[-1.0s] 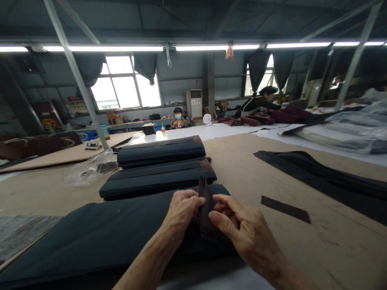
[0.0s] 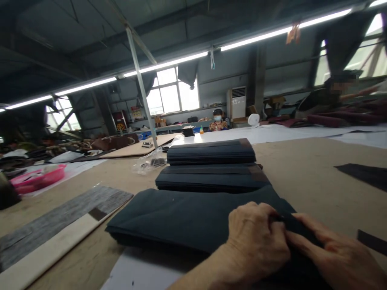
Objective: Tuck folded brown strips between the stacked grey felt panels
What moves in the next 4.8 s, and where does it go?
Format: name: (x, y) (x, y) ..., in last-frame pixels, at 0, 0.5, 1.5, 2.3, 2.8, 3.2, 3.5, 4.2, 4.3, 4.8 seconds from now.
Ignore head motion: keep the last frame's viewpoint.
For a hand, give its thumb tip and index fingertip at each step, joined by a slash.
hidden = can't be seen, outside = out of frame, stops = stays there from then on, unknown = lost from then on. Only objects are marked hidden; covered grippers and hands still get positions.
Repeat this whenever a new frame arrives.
stack of dark grey felt panels with brown ends: (203, 222) (189, 224) (195, 227) (207, 236) (194, 234) (200, 236) (206, 236) (224, 242) (223, 239) (213, 234)
left hand: (275, 221)/(277, 217) (276, 221)/(279, 216) (267, 223)/(267, 232) (251, 235)/(225, 235) (204, 224)/(191, 216) (211, 229)/(194, 205) (227, 228)/(212, 200) (276, 212)/(259, 218) (274, 219)/(257, 222) (250, 191)/(259, 222)
right hand: (280, 228)/(280, 222) (293, 233)/(285, 233) (290, 235)/(287, 235) outside/(253, 274) (316, 218)/(308, 217) (301, 221)/(315, 240) (296, 211)/(304, 227) (267, 254)/(265, 217) (268, 260)/(267, 217) (314, 219)/(290, 217)

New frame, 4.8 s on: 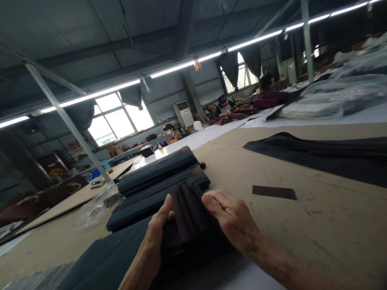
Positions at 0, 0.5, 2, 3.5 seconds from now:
stack of dark grey felt panels with brown ends: (145, 250) (145, 255) (132, 260) (131, 262)
left hand: (173, 194)/(189, 214) (184, 222)/(184, 217) (178, 213)/(177, 223) (187, 209)/(187, 226)
right hand: (206, 195)/(204, 200) (210, 203)/(203, 196) (201, 229)/(189, 207) (197, 225)/(190, 228)

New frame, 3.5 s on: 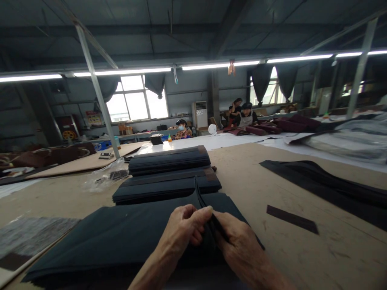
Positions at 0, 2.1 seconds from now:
left hand: (210, 207)/(202, 224) (144, 197)/(147, 197)
right hand: (214, 226)/(205, 227) (222, 217)/(212, 200)

